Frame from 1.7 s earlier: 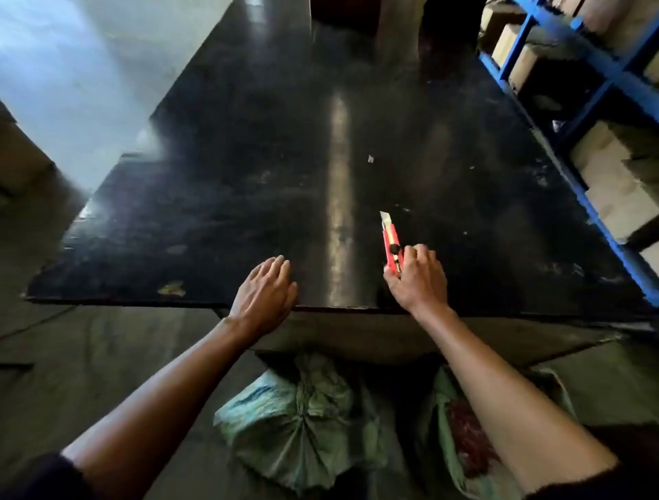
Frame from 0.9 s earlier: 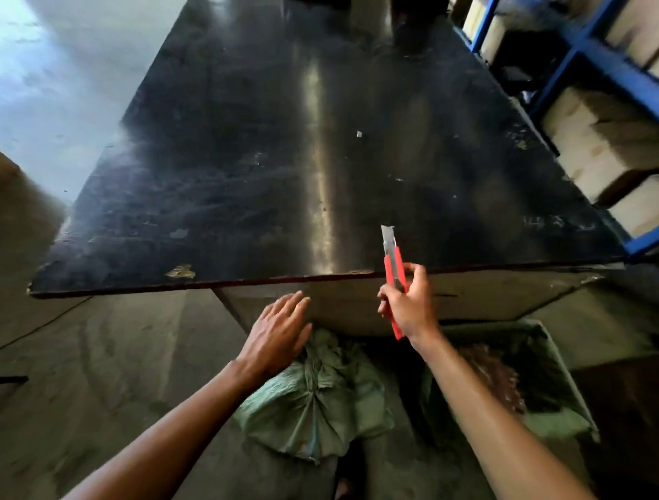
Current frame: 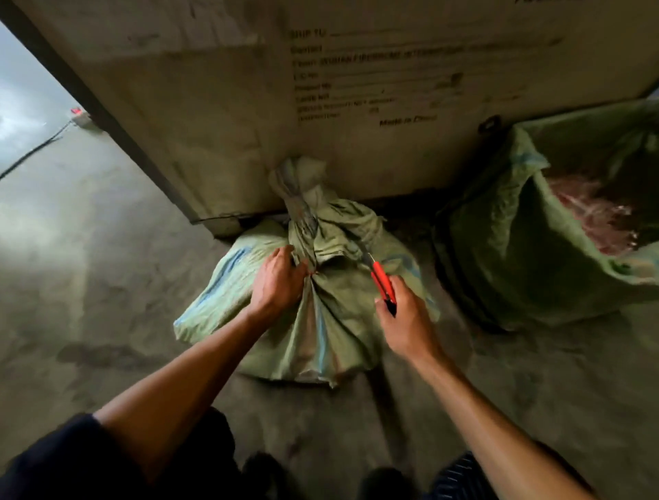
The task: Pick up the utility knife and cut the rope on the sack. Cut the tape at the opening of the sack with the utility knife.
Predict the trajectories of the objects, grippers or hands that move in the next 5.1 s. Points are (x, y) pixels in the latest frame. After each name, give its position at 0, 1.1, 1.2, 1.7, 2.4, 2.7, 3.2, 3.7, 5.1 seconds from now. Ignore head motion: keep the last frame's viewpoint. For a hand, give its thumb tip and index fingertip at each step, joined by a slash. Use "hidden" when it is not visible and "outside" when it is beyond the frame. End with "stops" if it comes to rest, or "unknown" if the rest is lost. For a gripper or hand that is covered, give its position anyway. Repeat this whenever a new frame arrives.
red utility knife: (383, 282) (340, 308) (338, 310) (339, 308) (332, 294) (362, 272) (453, 328) (452, 319) (333, 297)
green woven sack with stripes: (309, 294) (315, 297) (315, 297) (311, 294) (309, 300) (305, 303) (320, 303) (327, 315) (308, 318)
left hand: (308, 261)/(295, 257) (302, 240)/(292, 245) (300, 240)/(292, 245) (292, 232)/(282, 241) (291, 243)/(281, 253) (294, 258)/(286, 261) (323, 254)/(320, 262) (341, 282)/(332, 279) (307, 222)/(300, 223)
right hand: (375, 298)/(379, 281) (332, 318)/(328, 300) (330, 318)/(327, 299) (336, 319)/(343, 288) (340, 305)/(341, 277) (358, 282)/(372, 253) (450, 322)/(452, 330) (449, 317)/(445, 319) (319, 295)/(323, 299)

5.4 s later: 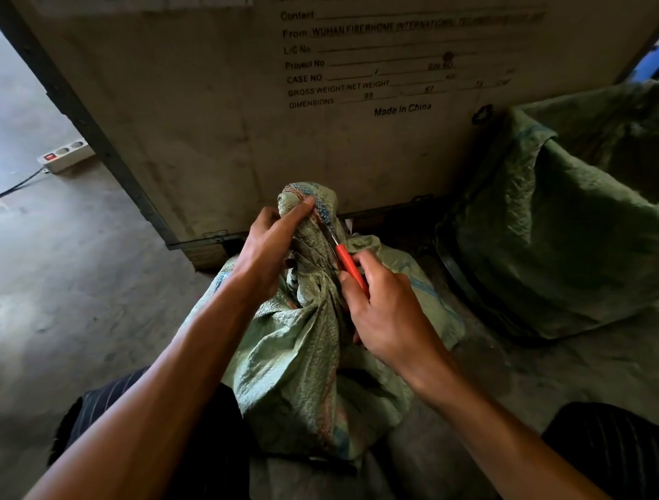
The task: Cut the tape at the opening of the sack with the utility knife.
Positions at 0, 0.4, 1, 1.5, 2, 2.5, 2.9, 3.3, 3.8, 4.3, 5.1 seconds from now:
red utility knife: (352, 271) (352, 297) (389, 243) (402, 236) (410, 239) (364, 272) (344, 275) (345, 283) (409, 239) (414, 230) (428, 237)
green woven sack with stripes: (315, 330) (319, 326) (330, 334) (329, 339) (322, 324) (322, 328) (321, 333) (323, 330) (334, 331) (325, 338) (332, 340)
left hand: (314, 198)/(303, 209) (294, 192)/(288, 202) (358, 235)/(345, 223) (329, 255)/(340, 235) (338, 215)/(317, 176) (305, 196)/(276, 205) (307, 198)/(280, 212) (303, 199)/(275, 214) (336, 200)/(307, 209) (332, 242)/(300, 224) (331, 222)/(302, 220)
right hand: (337, 268)/(341, 276) (342, 297)/(342, 296) (351, 253)/(370, 239) (369, 254)/(376, 236) (364, 254)/(380, 235) (354, 266)/(352, 241) (332, 280)/(326, 268) (348, 290)/(333, 263) (360, 257)/(388, 229) (370, 237)/(400, 209) (408, 221)/(405, 240)

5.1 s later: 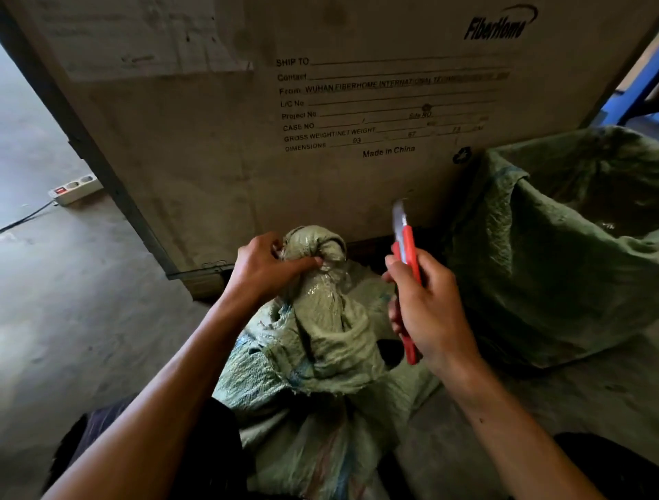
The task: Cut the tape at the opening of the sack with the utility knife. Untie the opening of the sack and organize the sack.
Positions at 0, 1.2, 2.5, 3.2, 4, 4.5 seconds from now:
red utility knife: (408, 270) (334, 294) (422, 265) (419, 266) (473, 396) (499, 428)
green woven sack with stripes: (321, 369) (315, 378) (333, 367) (329, 369) (341, 374) (341, 355)
left hand: (321, 255)/(295, 253) (312, 250)/(298, 270) (358, 283)/(335, 267) (357, 286)/(333, 245) (381, 294)/(352, 257) (329, 268)/(313, 246)
right hand: (389, 255)/(387, 272) (337, 296)/(333, 308) (360, 285)/(379, 252) (372, 282)/(379, 261) (462, 389)/(473, 395) (397, 277)/(384, 234)

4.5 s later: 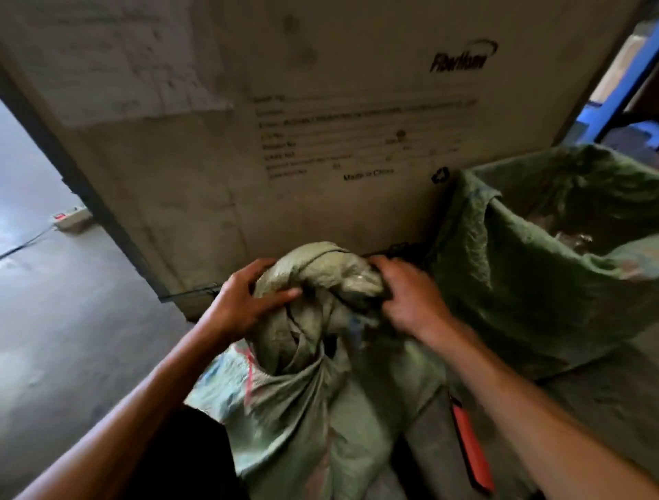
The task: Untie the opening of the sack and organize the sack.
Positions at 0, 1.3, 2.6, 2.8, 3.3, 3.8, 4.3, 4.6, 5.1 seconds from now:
green woven sack with stripes: (319, 376) (285, 293) (301, 290) (285, 291) (305, 304) (309, 323) (304, 316) (298, 326) (296, 336)
left hand: (306, 292)/(292, 270) (202, 155)/(199, 188) (223, 184)/(239, 193) (213, 194)/(234, 202) (251, 248)/(242, 245) (220, 223)/(209, 199) (280, 228)/(255, 217) (242, 224)/(235, 240) (245, 267)/(238, 249)
right hand: (373, 298)/(361, 256) (313, 180)/(308, 194) (293, 189)/(311, 187) (284, 243)/(295, 225) (317, 191)/(310, 212) (411, 233)/(401, 238) (301, 249)/(313, 222) (315, 246)/(318, 229) (351, 256)/(342, 243)

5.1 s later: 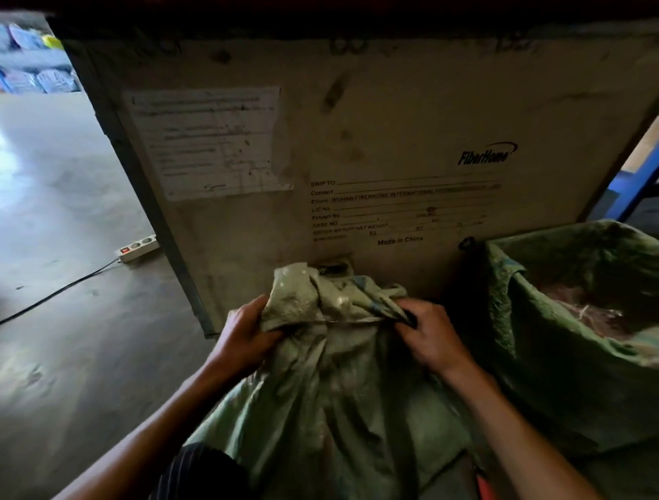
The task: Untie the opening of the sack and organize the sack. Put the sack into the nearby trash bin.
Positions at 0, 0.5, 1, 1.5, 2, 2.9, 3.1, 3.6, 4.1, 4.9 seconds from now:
green woven sack with stripes: (335, 390) (329, 355) hidden hidden hidden hidden hidden hidden hidden hidden
left hand: (296, 325)/(291, 308) (278, 254)/(289, 257) unknown
right hand: (385, 321)/(377, 308) (398, 269)/(383, 254) unknown

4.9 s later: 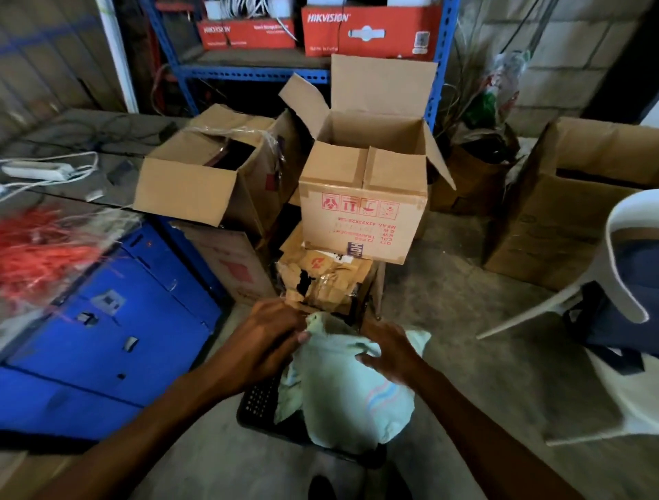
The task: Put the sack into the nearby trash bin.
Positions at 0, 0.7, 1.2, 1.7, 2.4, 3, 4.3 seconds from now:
green woven sack with stripes: (345, 381) (341, 396) (318, 382) (312, 363) (270, 369) (266, 335) (230, 301)
left hand: (305, 332)/(304, 335) (315, 353)/(323, 349) (269, 329)/(285, 321) (233, 304)/(239, 294) (256, 278)/(255, 272) (204, 221)/(211, 214) (172, 185)/(183, 183)
right hand: (356, 353)/(358, 331) (342, 345)/(340, 340) (340, 372)/(348, 335) (351, 292)/(355, 300) (292, 350)/(312, 341) (332, 217)/(318, 206) (276, 164)/(266, 177)

